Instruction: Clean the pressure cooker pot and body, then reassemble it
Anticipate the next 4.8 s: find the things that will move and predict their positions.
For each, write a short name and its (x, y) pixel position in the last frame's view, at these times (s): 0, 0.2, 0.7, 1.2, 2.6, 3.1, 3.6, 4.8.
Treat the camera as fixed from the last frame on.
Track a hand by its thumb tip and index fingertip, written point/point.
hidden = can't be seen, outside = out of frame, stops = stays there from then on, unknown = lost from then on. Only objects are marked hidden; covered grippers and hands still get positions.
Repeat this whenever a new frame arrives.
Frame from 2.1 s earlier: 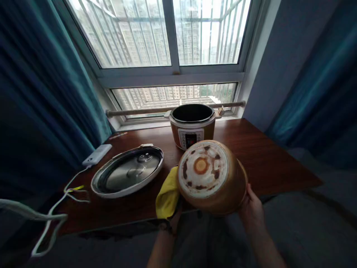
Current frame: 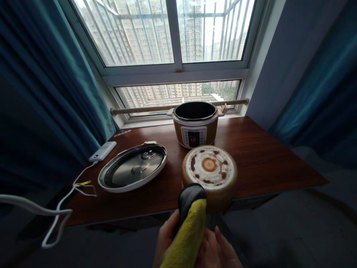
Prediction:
golden inner cooker pot: (210, 177) (210, 177) (210, 177) (206, 173) (211, 178) (212, 180) (211, 179) (211, 170)
yellow cleaning cloth: hidden (213, 227) (313, 174) (219, 178) (225, 152) (226, 158) (226, 165) (222, 189)
right hand: (214, 228)/(197, 230) (232, 221)/(213, 231) outside/(350, 150) (215, 192)/(208, 180) (222, 146)/(215, 146) unknown

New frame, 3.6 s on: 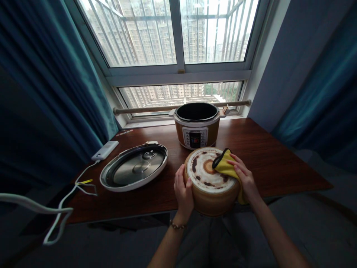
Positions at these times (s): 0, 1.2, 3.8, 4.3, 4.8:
golden inner cooker pot: (212, 181) (212, 172) (215, 170) (213, 170) (209, 170)
yellow cleaning cloth: (228, 167) (223, 192) (221, 201) (219, 199) (211, 196)
right hand: (236, 166)/(228, 161) (211, 204)/(208, 195) (190, 206)/(193, 183) (240, 182)/(235, 173) (234, 178)/(236, 167)

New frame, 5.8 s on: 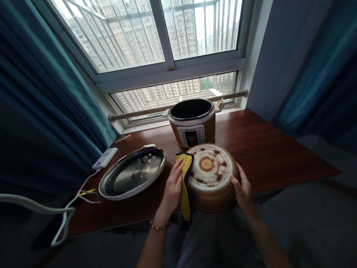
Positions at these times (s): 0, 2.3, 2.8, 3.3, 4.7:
golden inner cooker pot: (210, 178) (217, 182) (215, 185) (214, 170) (204, 166)
yellow cleaning cloth: (185, 181) (198, 173) (204, 171) (202, 183) (207, 221)
left hand: (183, 174)/(188, 163) (210, 163)/(214, 151) (223, 167)/(227, 154) (218, 196)/(222, 176) (172, 216)/(197, 205)
right hand: (232, 174)/(235, 162) (234, 175)/(236, 162) (235, 175)/(236, 163) (235, 174)/(236, 162) (225, 203)/(227, 196)

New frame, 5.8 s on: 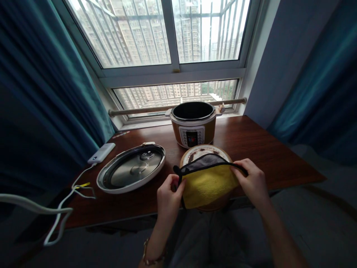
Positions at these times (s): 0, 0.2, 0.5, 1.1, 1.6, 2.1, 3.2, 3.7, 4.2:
golden inner cooker pot: (206, 160) (206, 160) (206, 160) (206, 160) (206, 160) (206, 160) (205, 181) (205, 191) (229, 161)
yellow cleaning cloth: (208, 182) (203, 180) (197, 178) (198, 177) (222, 162) (267, 213) (252, 198) (246, 193) (261, 167)
left hand: (184, 180)/(179, 184) (171, 178)/(168, 182) (173, 175)/(169, 178) (176, 193)/(176, 189) (175, 205)/(172, 194) (199, 213)/(199, 212) unknown
right hand: (234, 166)/(233, 165) (227, 154)/(225, 156) (211, 152)/(217, 153) (192, 210)/(184, 180) (231, 155)/(217, 155) (278, 211)/(258, 193) unknown

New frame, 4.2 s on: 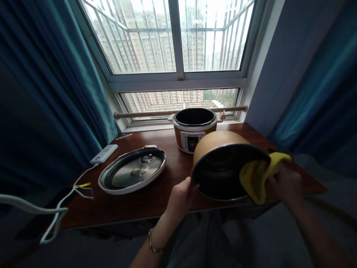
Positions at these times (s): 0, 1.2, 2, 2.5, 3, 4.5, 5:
golden inner cooker pot: (228, 166) (263, 165) (263, 165) (257, 162) stops
yellow cleaning cloth: (260, 174) (258, 147) (266, 131) (241, 162) (202, 213) (232, 194) (248, 75)
left hand: (196, 186)/(195, 189) (253, 169)/(249, 176) (245, 169)/(243, 179) (180, 199)/(196, 202) (189, 216)/(187, 202) (182, 200)/(183, 197) (164, 115)/(165, 118)
right hand: (265, 169)/(266, 168) (266, 143)/(263, 143) (273, 132)/(270, 128) unknown

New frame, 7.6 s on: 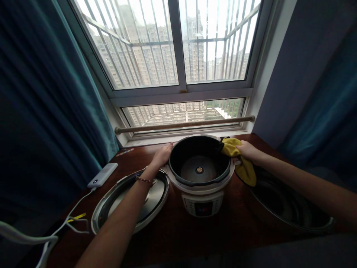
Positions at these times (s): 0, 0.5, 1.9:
yellow cleaning cloth: (240, 159) (243, 163) (228, 190)
left hand: (173, 143)/(175, 150) (172, 146)/(172, 154) (171, 146)/(172, 157)
right hand: (230, 148)/(228, 147) (234, 152)/(230, 151) (210, 192)/(206, 192)

